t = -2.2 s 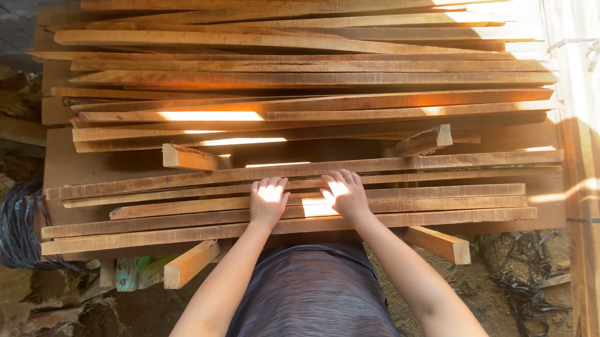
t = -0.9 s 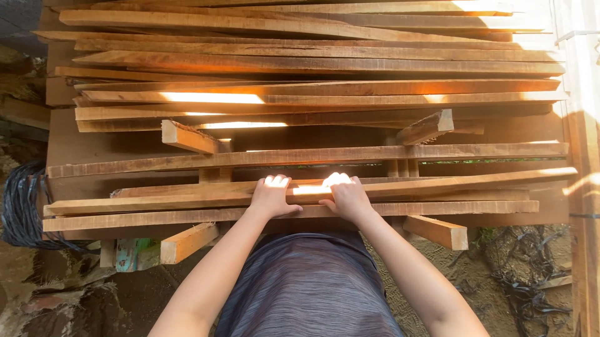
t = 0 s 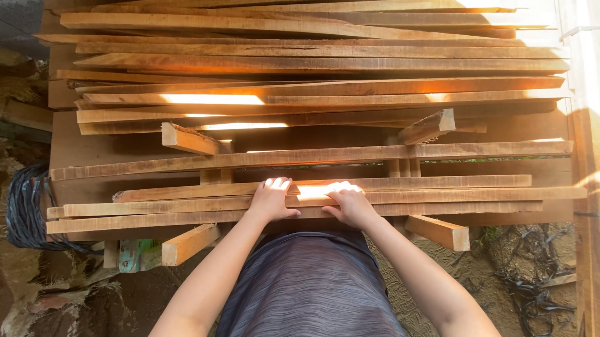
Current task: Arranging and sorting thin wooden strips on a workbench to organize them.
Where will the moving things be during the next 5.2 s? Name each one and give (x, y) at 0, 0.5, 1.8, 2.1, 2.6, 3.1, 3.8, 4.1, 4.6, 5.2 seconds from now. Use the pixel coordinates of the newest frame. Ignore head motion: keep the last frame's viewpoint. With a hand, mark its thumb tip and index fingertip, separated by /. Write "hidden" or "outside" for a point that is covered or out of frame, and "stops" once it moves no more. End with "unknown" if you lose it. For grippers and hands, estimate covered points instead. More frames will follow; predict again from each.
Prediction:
wooden strip with a dark bark edge: hidden hidden hidden hidden hidden (307, 168) (297, 186) (325, 196) (303, 191) (301, 188)
left hand: (298, 214)/(289, 180) (295, 224)/(294, 190) (304, 224)/(296, 195) (303, 223)/(296, 194) (302, 223)/(296, 195) (301, 182)/(294, 167) (312, 189)/(299, 180) (308, 207)/(301, 191) (301, 201)/(295, 186) (298, 195)/(293, 181)
right hand: (325, 208)/(329, 198) (322, 208)/(331, 199) (321, 208)/(330, 199) (319, 201)/(326, 191) (317, 167)/(320, 151) (321, 165)/(323, 151) (330, 173)/(322, 151) (322, 170)/(322, 154) (318, 191)/(331, 184) (326, 196)/(330, 181)

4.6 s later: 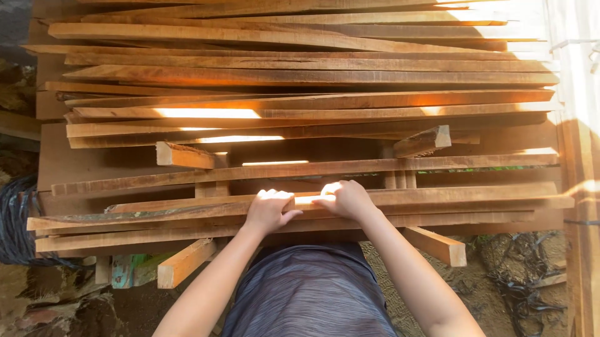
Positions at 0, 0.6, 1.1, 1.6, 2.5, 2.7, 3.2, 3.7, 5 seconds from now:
right hand: (315, 203)/(328, 195) (323, 207)/(327, 192) (320, 210)/(332, 198) (315, 213)/(331, 201) (319, 209)/(324, 192) (310, 208)/(331, 203) (318, 213)/(332, 210) (312, 209)/(321, 191) (307, 208)/(319, 197)

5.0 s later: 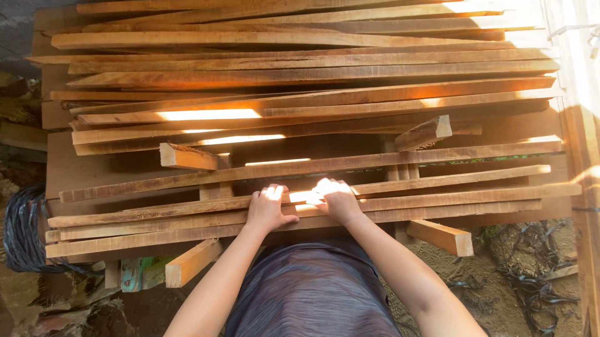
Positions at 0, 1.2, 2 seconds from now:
left hand: (296, 221)/(286, 189) (288, 230)/(286, 190) (269, 181)/(266, 165)
right hand: (311, 205)/(322, 194) (327, 228)/(328, 189) (331, 172)/(331, 157)

